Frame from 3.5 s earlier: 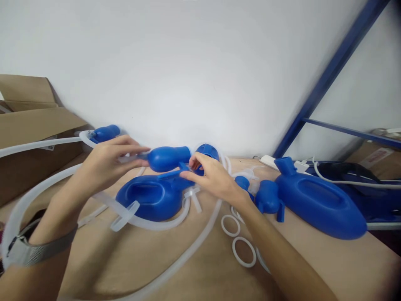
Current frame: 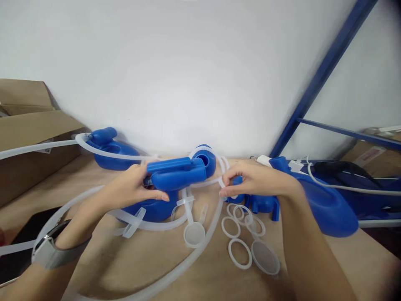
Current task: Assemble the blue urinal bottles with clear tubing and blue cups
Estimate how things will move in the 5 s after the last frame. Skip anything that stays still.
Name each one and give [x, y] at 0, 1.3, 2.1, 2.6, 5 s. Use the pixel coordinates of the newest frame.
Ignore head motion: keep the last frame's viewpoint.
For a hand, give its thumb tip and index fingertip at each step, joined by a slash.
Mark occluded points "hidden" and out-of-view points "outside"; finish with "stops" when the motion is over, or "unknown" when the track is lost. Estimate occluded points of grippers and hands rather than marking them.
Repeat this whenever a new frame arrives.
blue cup with handle: hidden [199, 172] [193, 166] [230, 156] [200, 191]
blue cup with handle: [103, 135] [103, 135] [103, 135] [103, 135] [119, 137]
clear corrugated tube: hidden [224, 257] [227, 254] [226, 251] [223, 229]
clear corrugated tube: [36, 147] [36, 147] [36, 147] [36, 147] [38, 159]
right hand: [217, 191]/[234, 192] [211, 155]/[208, 156] [202, 152]/[200, 147] [237, 140]/[227, 136] [128, 147]/[133, 146]

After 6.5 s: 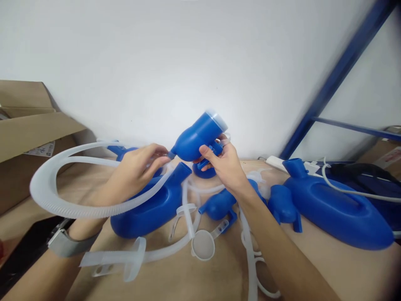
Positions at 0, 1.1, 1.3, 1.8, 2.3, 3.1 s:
blue cup with handle: [198, 137] [194, 151] [200, 153] [204, 152] [164, 175] [137, 182]
clear corrugated tube: [43, 188] [14, 218] [24, 233] [29, 188] stops
clear round lid with tab: [217, 119] [227, 129] [232, 124] [224, 125] [184, 157] [208, 215]
left hand: [167, 156]/[165, 155] [181, 170]/[179, 158] [185, 171]/[175, 178] [187, 207]/[180, 193] [185, 188]/[183, 170] [153, 209]/[165, 168]
right hand: [199, 143]/[206, 134] [200, 152]/[198, 148] [199, 153]/[203, 150] [230, 131]/[215, 147] [189, 168]/[187, 182] unknown

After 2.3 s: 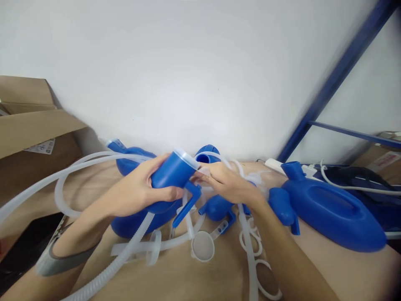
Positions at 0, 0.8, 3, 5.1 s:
blue urinal bottle: [134, 161] [134, 161] [142, 166] [157, 158]
blue cup with handle: [174, 173] [153, 181] hidden hidden
clear corrugated tube: [44, 182] [44, 182] [102, 234] hidden
clear round lid with tab: [187, 157] [236, 245] stops
left hand: [188, 187]/[185, 170] [156, 208]/[167, 168] [99, 126]/[115, 141] [114, 182]/[110, 189]

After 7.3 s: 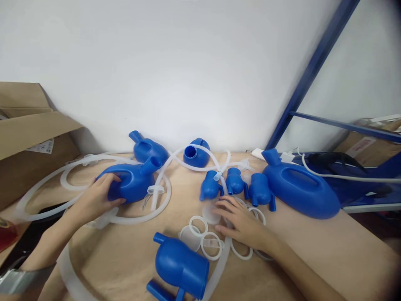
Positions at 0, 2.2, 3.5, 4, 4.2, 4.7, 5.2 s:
blue urinal bottle: [128, 181] [183, 186] [154, 195] stops
white plastic ring: [199, 226] [223, 198] [191, 171] [189, 170] [190, 171] [189, 170] [189, 167]
left hand: [122, 193]/[120, 182] [185, 174]/[182, 166] [167, 182]/[166, 175] stops
right hand: [216, 226]/[210, 212] [220, 211]/[214, 192] [187, 181]/[182, 163] [188, 178]/[180, 162] [188, 177]/[181, 161] [186, 176]/[182, 161] [182, 167]/[187, 169]

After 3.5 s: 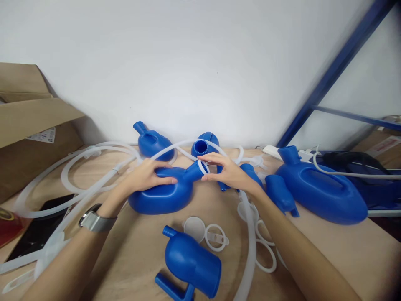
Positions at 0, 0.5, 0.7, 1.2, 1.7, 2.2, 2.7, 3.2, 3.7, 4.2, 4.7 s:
right hand: [200, 178]/[194, 158] [202, 175]/[192, 157] [202, 174]/[193, 156] [198, 173]/[194, 155] [194, 162]/[198, 164] [198, 165]/[195, 159] [202, 173]/[194, 159] [204, 175]/[192, 161] [205, 176]/[192, 162] [204, 176]/[195, 162] [201, 173]/[194, 160]

